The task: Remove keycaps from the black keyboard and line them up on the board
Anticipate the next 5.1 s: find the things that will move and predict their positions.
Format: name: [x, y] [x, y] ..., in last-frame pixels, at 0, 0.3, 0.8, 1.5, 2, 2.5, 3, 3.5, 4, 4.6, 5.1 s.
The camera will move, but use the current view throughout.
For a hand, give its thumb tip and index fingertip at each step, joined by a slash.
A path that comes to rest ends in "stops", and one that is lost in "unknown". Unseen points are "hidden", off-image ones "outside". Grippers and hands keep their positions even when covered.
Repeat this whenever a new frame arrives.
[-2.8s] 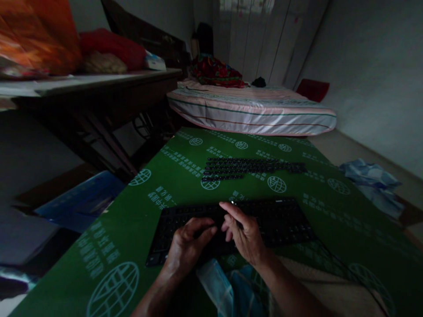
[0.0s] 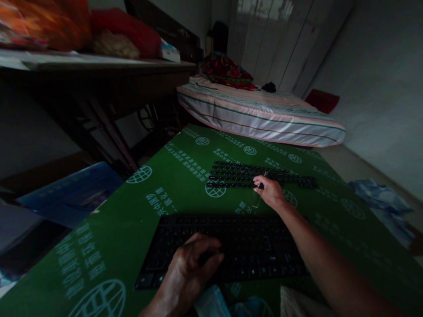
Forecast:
wire keycap puller with black handle: [261, 187] [261, 186] [270, 189] [286, 252] [262, 254] [250, 253] [248, 252] [249, 255] [248, 259] [253, 253] [258, 255]
left hand: [219, 255]/[221, 254] [220, 254]/[222, 254] [219, 254]/[222, 252] [220, 253]/[224, 249] [221, 256]/[225, 252] [221, 256]/[226, 253] [221, 256]/[226, 254] [228, 269]/[238, 263] [232, 264]/[236, 263] [234, 256]/[237, 258] [233, 255]/[236, 252]
right hand: [256, 189]/[252, 182] [256, 189]/[253, 182] [261, 186]/[260, 179] [262, 250]/[268, 251] [240, 253]/[245, 262] [233, 255]/[239, 266] [232, 257]/[238, 266] [239, 256]/[238, 256] [241, 260]/[238, 258] [242, 255]/[243, 254] [239, 252]/[243, 259]

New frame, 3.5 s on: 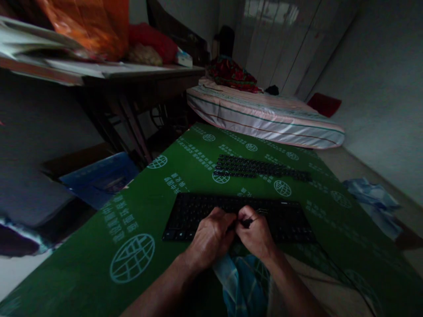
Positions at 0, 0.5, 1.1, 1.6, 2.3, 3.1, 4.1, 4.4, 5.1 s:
wire keycap puller with black handle: [247, 223] [246, 226] [250, 221] [253, 221] [263, 221] [248, 231] [257, 230] [272, 223] [277, 218]
black keycap: hidden hidden hidden [235, 218] [236, 218] [233, 217] [241, 223] [255, 215] [259, 211]
left hand: [230, 231]/[238, 228] [233, 229]/[236, 229] [235, 223]/[237, 225] [234, 222]/[236, 221] [234, 219]/[234, 216] [233, 222]/[232, 221] [237, 232]/[241, 224] [245, 244]/[249, 232] [241, 239]/[245, 233]
right hand: [238, 223]/[238, 223] [240, 226]/[238, 225] [241, 222]/[242, 221] [239, 218]/[242, 223] [249, 211]/[242, 202] [242, 222]/[232, 218] [245, 227]/[243, 220] [257, 220]/[259, 212] [261, 215]/[263, 210]

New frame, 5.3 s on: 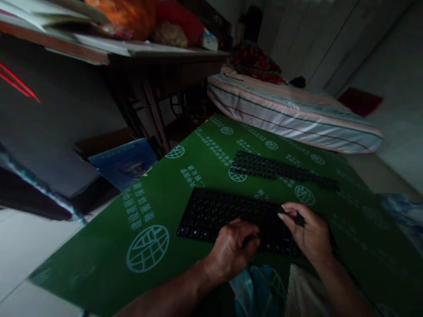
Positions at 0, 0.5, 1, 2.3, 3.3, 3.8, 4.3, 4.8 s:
wire keycap puller with black handle: [299, 220] [289, 182] [287, 180] [285, 176] [285, 176] [305, 181] [324, 222] [291, 230]
black keycap: [280, 210] [281, 183] [280, 180] [278, 176] [278, 176] hidden hidden hidden
left hand: [257, 241]/[262, 239] [255, 236]/[261, 241] [255, 236]/[262, 236] [255, 235]/[261, 236] [255, 236]/[262, 235] [254, 232]/[259, 233] [249, 222]/[246, 215] [249, 223]/[249, 217]
right hand: [283, 215]/[285, 209] [283, 186]/[281, 179] [281, 184]/[278, 177] [280, 179]/[276, 172] [279, 179]/[275, 172] [294, 178]/[293, 170] [303, 215]/[305, 219] [271, 224]/[276, 240]

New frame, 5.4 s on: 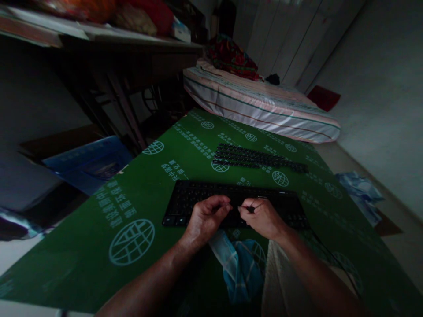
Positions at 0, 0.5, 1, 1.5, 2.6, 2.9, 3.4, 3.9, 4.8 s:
wire keycap puller with black handle: [251, 210] [251, 211] [252, 212] [254, 210] [266, 203] [255, 212] [254, 211] [266, 193] [266, 166]
black keycap: hidden hidden hidden hidden [240, 202] [240, 200] [240, 202] [253, 188] [260, 166]
left hand: [230, 208]/[231, 204] [233, 215]/[239, 210] [235, 213]/[240, 216] [241, 209]/[240, 214] [239, 205]/[239, 201] [238, 205]/[238, 201] [242, 208]/[240, 206] [237, 204]/[235, 196] [237, 208]/[240, 201]
right hand: [240, 208]/[245, 220] [243, 208]/[242, 209] [246, 210]/[244, 210] [246, 207]/[247, 207] [259, 197]/[249, 189] [248, 207]/[242, 202] [246, 207]/[240, 204] [255, 192]/[254, 188] [261, 169]/[259, 164]

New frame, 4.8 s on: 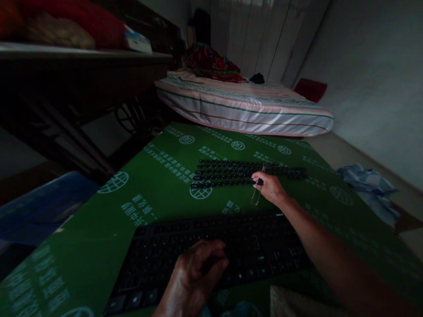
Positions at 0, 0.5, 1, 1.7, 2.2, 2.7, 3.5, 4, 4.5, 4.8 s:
wire keycap puller with black handle: [260, 181] [259, 181] [263, 179] [304, 215] [277, 253] [259, 254] [250, 253] [252, 258] [265, 249] [268, 247]
left hand: [223, 261]/[226, 249] [224, 262]/[227, 250] [223, 262]/[227, 250] [224, 258]/[227, 246] [218, 253]/[218, 241] [218, 252]/[218, 242] [226, 262]/[232, 257] [236, 267]/[241, 260] [243, 264]/[246, 260] [240, 264]/[247, 257]
right hand: [255, 186]/[251, 180] [255, 185]/[250, 179] [256, 181]/[254, 175] [287, 212]/[288, 213] [255, 250]/[256, 257] [240, 256]/[246, 268] [235, 258]/[240, 261] [242, 256]/[242, 256] [247, 250]/[252, 252] [246, 249]/[252, 253]

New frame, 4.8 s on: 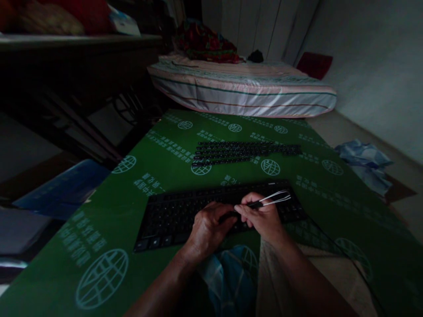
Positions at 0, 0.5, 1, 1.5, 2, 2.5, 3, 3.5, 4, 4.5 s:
wire keycap puller with black handle: [254, 204] [258, 202] [275, 192] [254, 213] [246, 215] [245, 213] [265, 162] [258, 158] stops
black keycap: [235, 214] [235, 212] [230, 211] [230, 208] [228, 209] [228, 210] [255, 164] [252, 160] stops
left hand: [233, 219]/[238, 214] [231, 220]/[236, 209] [231, 217]/[231, 209] [231, 216]/[231, 209] [228, 216]/[224, 207] [226, 216]/[226, 209] [226, 215]/[228, 206] [226, 217]/[229, 209] stops
right hand: [236, 206]/[242, 211] [239, 204]/[244, 207] [266, 183]/[259, 175] [239, 211]/[234, 205] [234, 215]/[228, 209] [234, 215]/[228, 211] [256, 167]/[255, 160] [254, 163]/[249, 156] stops

